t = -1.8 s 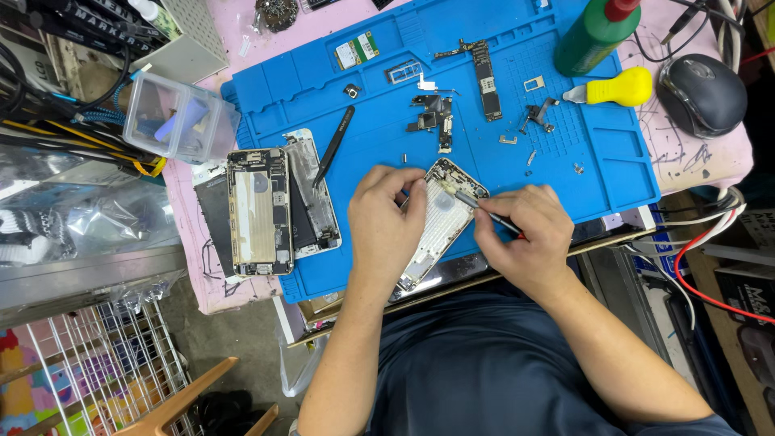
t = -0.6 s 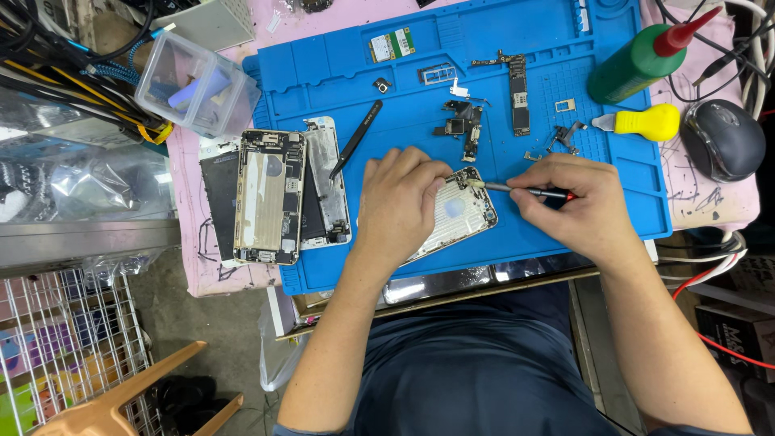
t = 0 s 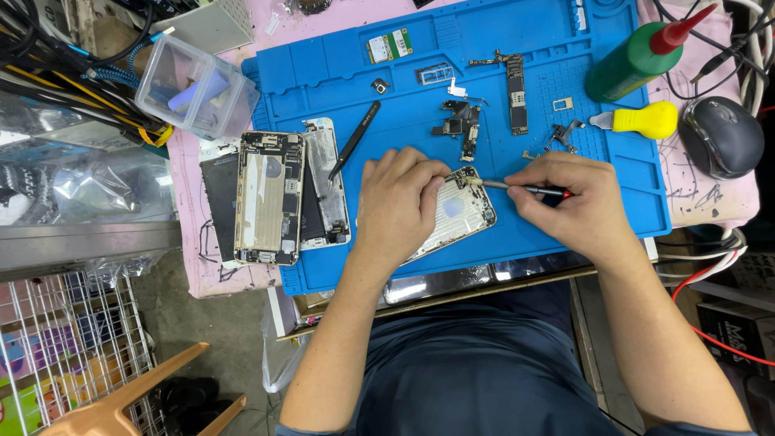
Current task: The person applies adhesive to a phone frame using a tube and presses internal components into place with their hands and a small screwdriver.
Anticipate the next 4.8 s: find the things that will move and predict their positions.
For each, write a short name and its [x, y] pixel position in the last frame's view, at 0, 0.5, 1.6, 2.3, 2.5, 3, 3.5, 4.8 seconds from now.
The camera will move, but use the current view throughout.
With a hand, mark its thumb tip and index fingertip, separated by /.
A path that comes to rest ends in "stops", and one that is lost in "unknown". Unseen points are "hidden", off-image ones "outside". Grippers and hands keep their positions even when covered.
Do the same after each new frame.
small screwdriver with red cap: [517, 188] [517, 188] [511, 201] [518, 211] [519, 209] [517, 211] [512, 218] [492, 221]
left hand: [441, 180]/[446, 175] [441, 180]/[447, 174] [449, 180]/[448, 178] stops
right hand: [514, 193]/[515, 180] [514, 195]/[514, 180] [507, 203]/[509, 191] [507, 210]/[512, 202] [506, 210]/[510, 202] [504, 209]/[509, 203] [501, 211]/[507, 207] [484, 220]/[492, 215]

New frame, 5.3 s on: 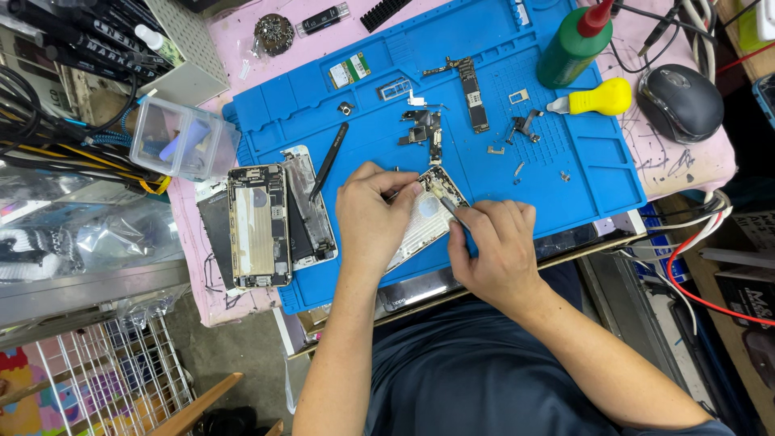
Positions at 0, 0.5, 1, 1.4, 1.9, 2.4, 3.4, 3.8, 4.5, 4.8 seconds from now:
small screwdriver with red cap: [460, 218] [464, 219] [463, 217] [463, 214] [467, 219] [483, 218] [519, 240] [523, 252] [523, 260] [520, 262]
left hand: [419, 186]/[415, 174] [418, 187]/[415, 175] [427, 190]/[417, 178] [407, 183]/[409, 178] [410, 187]/[411, 178] [407, 187]/[408, 180] [460, 237]/[458, 219] [464, 249]/[460, 238] [456, 258]/[461, 243] [456, 260]/[450, 252]
right hand: [455, 222]/[459, 210] [457, 219]/[460, 200] [458, 219]/[459, 195] [458, 218]/[459, 191] [461, 221]/[464, 194] [480, 225]/[493, 194] [516, 250]/[537, 222] [524, 254]/[542, 249] [522, 263]/[543, 253] [520, 265]/[536, 250]

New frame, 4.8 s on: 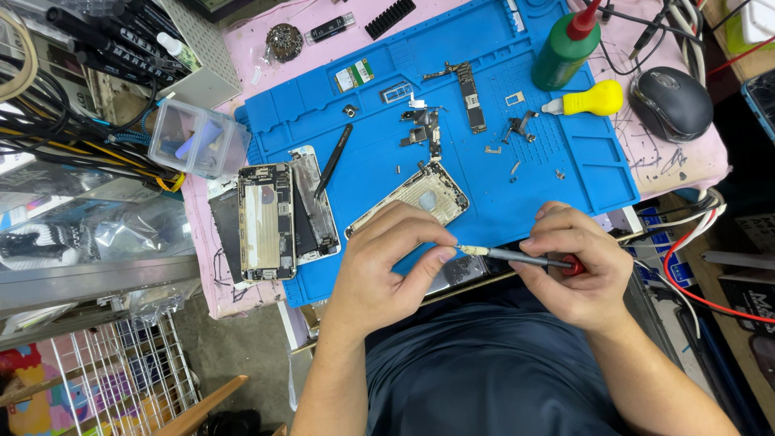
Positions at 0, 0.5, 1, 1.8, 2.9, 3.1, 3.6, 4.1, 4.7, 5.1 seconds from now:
small screwdriver with red cap: [515, 257] [489, 269] [481, 271] [534, 212] [459, 170] [445, 171] [436, 173] stops
left hand: [452, 252]/[446, 243] [429, 260]/[424, 254] [427, 258]/[422, 247] [414, 184]/[408, 182] [406, 192]/[401, 186] [407, 189]/[400, 189] [409, 188]/[398, 189] [411, 182]/[402, 182] stops
right hand: [515, 261]/[529, 245] [496, 267]/[501, 269] [478, 276]/[489, 264] [529, 228]/[540, 206] [436, 178]/[441, 164] [430, 178]/[434, 168] [427, 179]/[428, 171] [427, 178]/[427, 166] [432, 175]/[427, 162] [429, 181]/[430, 163]

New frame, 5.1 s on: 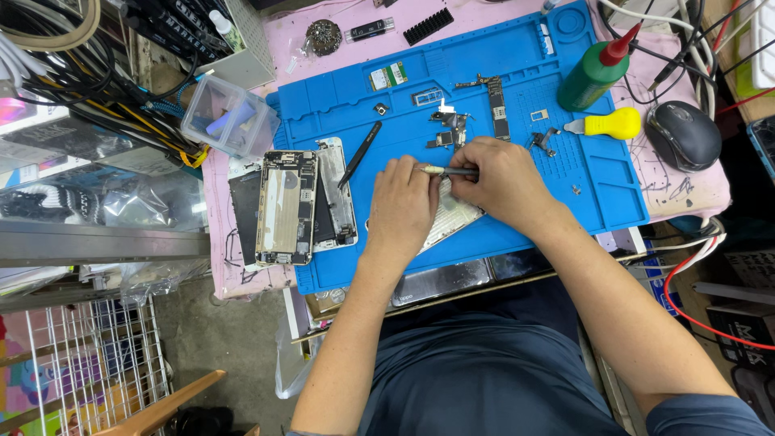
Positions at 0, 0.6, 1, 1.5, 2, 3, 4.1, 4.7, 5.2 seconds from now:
small screwdriver with red cap: [465, 172] [482, 169] [502, 188] [487, 220] [484, 219] [484, 216] [489, 213] [518, 208] [514, 246]
left hand: [439, 181]/[430, 183] [435, 192]/[433, 184] [455, 256]/[425, 185] [455, 255]/[433, 191] [456, 249]/[433, 192] [457, 247]/[438, 197] [454, 248]/[432, 200] [457, 252]/[424, 177] [460, 238]/[456, 230]
right hand: [454, 184]/[457, 167] [461, 174]/[471, 166] [485, 190]/[476, 173] [462, 230]/[459, 185] [457, 226]/[456, 180] [455, 224]/[457, 181] [461, 223]/[461, 181] [506, 216]/[506, 198] [505, 252]/[502, 233]

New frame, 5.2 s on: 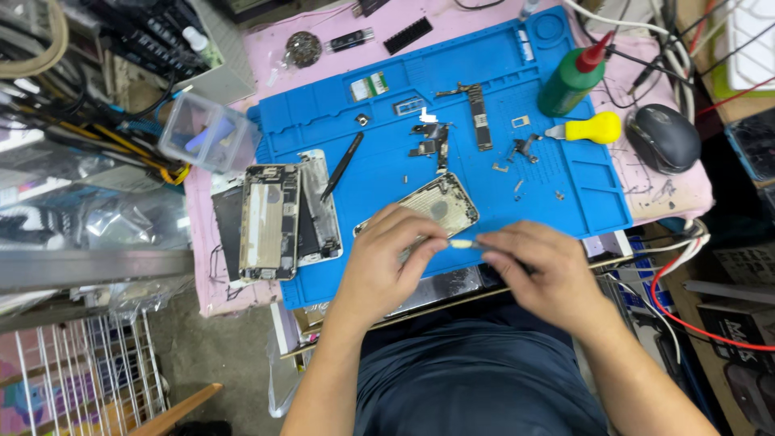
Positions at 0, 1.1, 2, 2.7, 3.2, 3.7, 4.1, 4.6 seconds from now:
small screwdriver with red cap: [496, 251] [500, 296] [585, 237] [574, 250] [533, 275] [529, 283] [523, 283] [509, 280]
left hand: [442, 245]/[437, 237] [445, 271]/[440, 269] [535, 189]/[533, 184] [470, 212]/[462, 217] [453, 239]/[461, 244] [456, 246]/[461, 249] stops
right hand: [488, 257]/[484, 238] [502, 307]/[514, 291] [580, 244]/[597, 234] [573, 261]/[591, 247] [539, 286]/[561, 265] [531, 288]/[554, 271] [521, 288]/[545, 269] [510, 291]/[535, 294]

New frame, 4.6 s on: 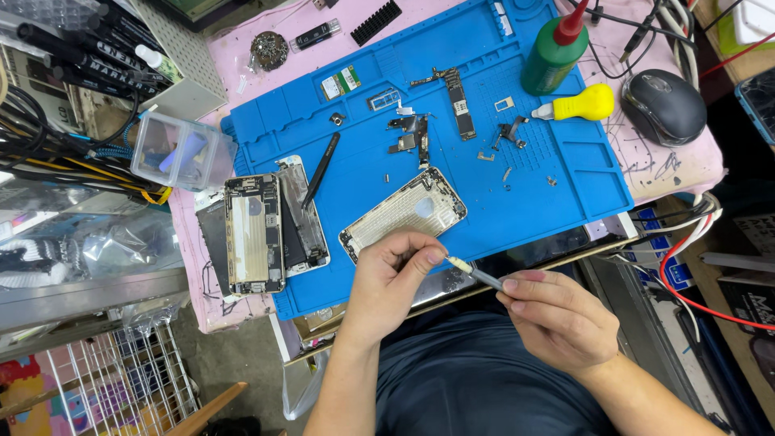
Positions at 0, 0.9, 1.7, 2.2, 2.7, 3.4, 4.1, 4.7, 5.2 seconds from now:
small screwdriver with red cap: [496, 283] [525, 254] [464, 208] [462, 208] [461, 208] [455, 208] stops
left hand: [438, 253]/[442, 252] [431, 263]/[383, 187] [426, 250]/[391, 193] [428, 253]/[391, 190] [427, 253]/[391, 190] [428, 252]/[391, 191] [428, 250]/[389, 189] [428, 251]/[392, 189] [429, 251]/[398, 190]
right hand: [500, 293]/[523, 297] [538, 264]/[553, 255] [461, 210]/[468, 184] [457, 209]/[466, 194] [456, 207]/[462, 193] [453, 209]/[457, 198] [454, 214]/[449, 196] stops

